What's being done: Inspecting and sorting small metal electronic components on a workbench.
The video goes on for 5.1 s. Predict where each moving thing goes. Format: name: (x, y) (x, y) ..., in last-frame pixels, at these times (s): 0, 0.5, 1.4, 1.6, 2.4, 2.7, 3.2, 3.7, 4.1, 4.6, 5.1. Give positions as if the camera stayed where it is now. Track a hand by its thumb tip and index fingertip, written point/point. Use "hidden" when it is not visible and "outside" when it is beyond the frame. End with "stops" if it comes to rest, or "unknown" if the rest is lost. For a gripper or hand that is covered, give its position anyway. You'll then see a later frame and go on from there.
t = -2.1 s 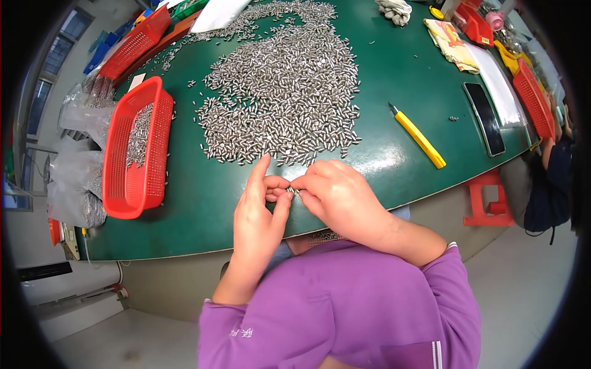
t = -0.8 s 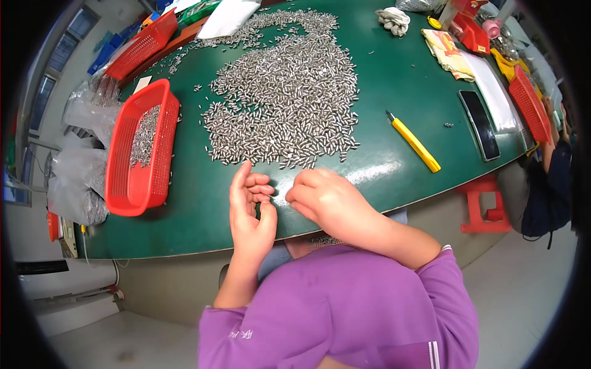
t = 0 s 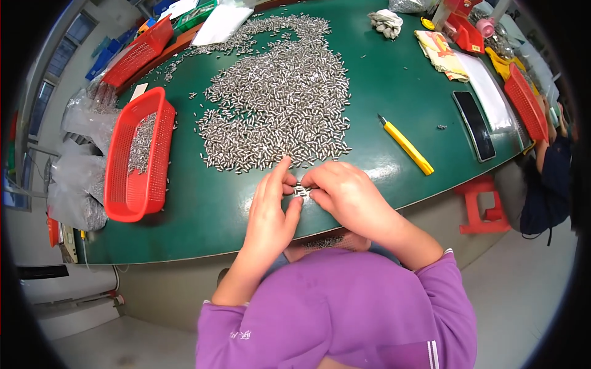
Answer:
left hand: (296, 200)/(288, 157) (299, 199)/(294, 158) (294, 195)/(287, 157) (294, 193)/(286, 155) (297, 199)/(289, 163) (295, 202)/(290, 162) (291, 204)/(287, 161) (278, 200)/(264, 155) (286, 189)/(274, 148) (292, 191)/(286, 152) (294, 197)/(280, 155)
right hand: (315, 193)/(311, 185) (317, 197)/(321, 190) (315, 191)/(319, 185) (313, 189)/(314, 183) (314, 194)/(317, 187) (319, 196)/(318, 190) (315, 195)/(313, 187) (304, 206)/(299, 193) (317, 201)/(312, 188) (311, 186)/(314, 181) (309, 188)/(313, 182)

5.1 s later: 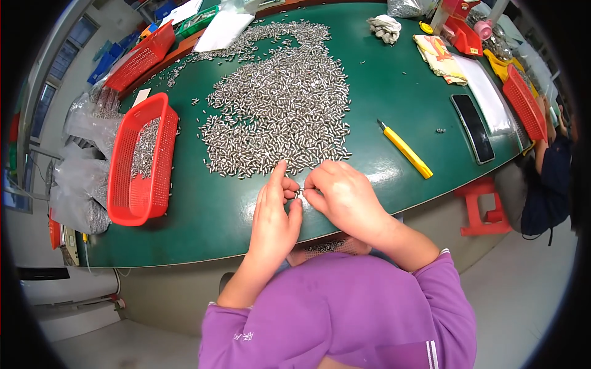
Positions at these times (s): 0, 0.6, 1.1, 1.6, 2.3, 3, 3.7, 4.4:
left hand: (295, 202)/(282, 160) (292, 193)/(282, 159) (292, 201)/(283, 163) (288, 202)/(275, 164) (279, 200)/(267, 164) (266, 195)/(257, 160) (292, 187)/(278, 151) (298, 200)/(287, 160)
right hand: (311, 192)/(315, 187) (307, 193)/(311, 188) (307, 202)/(308, 192) (305, 203)/(303, 192) (304, 204)/(300, 190) (321, 244)/(314, 235) (307, 187)/(300, 174) (317, 194)/(314, 185)

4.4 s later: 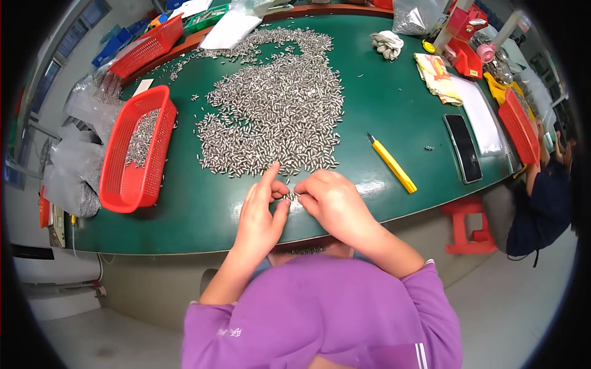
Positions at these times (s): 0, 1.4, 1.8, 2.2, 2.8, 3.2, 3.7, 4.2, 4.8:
bunch of small metal components: hidden hidden hidden hidden hidden hidden hidden (292, 175) (290, 199)
left hand: (284, 203)/(276, 163) (283, 205)/(282, 172) (283, 207)/(280, 169) (284, 205)/(278, 167) (283, 210)/(279, 171) (272, 208)/(269, 167) (258, 207)/(247, 165) (284, 191)/(277, 150) (287, 205)/(282, 164)
right hand: (303, 199)/(300, 190) (299, 204)/(298, 193) (300, 204)/(299, 196) (298, 204)/(296, 195) (300, 208)/(302, 199) (299, 210)/(302, 197) (293, 217)/(289, 207) (302, 187)/(300, 173) (303, 206)/(302, 197)

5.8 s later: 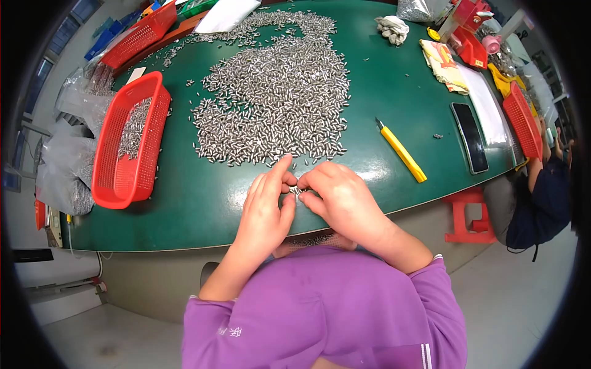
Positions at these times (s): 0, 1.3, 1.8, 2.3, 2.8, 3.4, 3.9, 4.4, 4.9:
bunch of small metal components: hidden hidden hidden hidden hidden hidden hidden (301, 166) (298, 187)
left hand: (288, 196)/(290, 155) (289, 198)/(291, 165) (290, 201)/(287, 166) (287, 199)/(285, 166) (286, 198)/(287, 164) (273, 199)/(270, 158) (267, 196)/(262, 157) (295, 181)/(288, 136) (291, 197)/(289, 153)
right hand: (306, 195)/(308, 188) (308, 199)/(306, 190) (307, 197)/(305, 189) (301, 197)/(303, 188) (307, 199)/(308, 191) (305, 203)/(302, 185) (308, 239)/(302, 229) (314, 178)/(310, 160) (315, 191)/(311, 179)

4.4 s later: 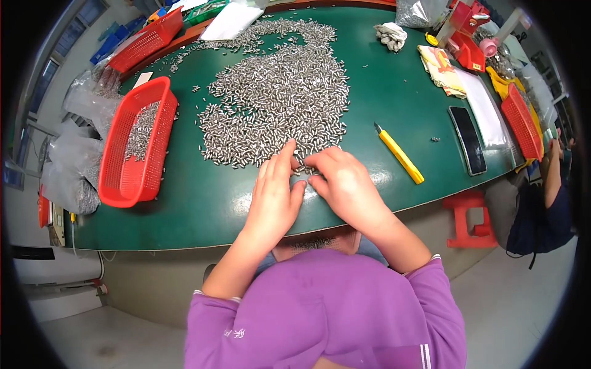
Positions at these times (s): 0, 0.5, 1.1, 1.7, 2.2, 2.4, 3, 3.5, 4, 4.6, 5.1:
bunch of small metal components: (303, 169) (299, 188) (299, 193) (300, 196) stops
left hand: (296, 184)/(290, 140) (293, 199)/(291, 156) (289, 198)/(291, 158) (289, 197)/(287, 151) (284, 199)/(285, 161) (283, 206)/(286, 167) (291, 206)/(289, 164) (291, 206)/(290, 166) (295, 206)/(299, 172) (297, 208)/(298, 175) (294, 207)/(293, 169)
right hand: (315, 180)/(311, 162) (316, 192)/(312, 181) (310, 194)/(310, 185) (312, 197)/(307, 189) (312, 199)/(306, 192) (316, 199)/(312, 195) (311, 201)/(305, 192) (310, 200)/(308, 195) (312, 204)/(311, 197) (314, 200)/(312, 195) (314, 200)/(307, 191)

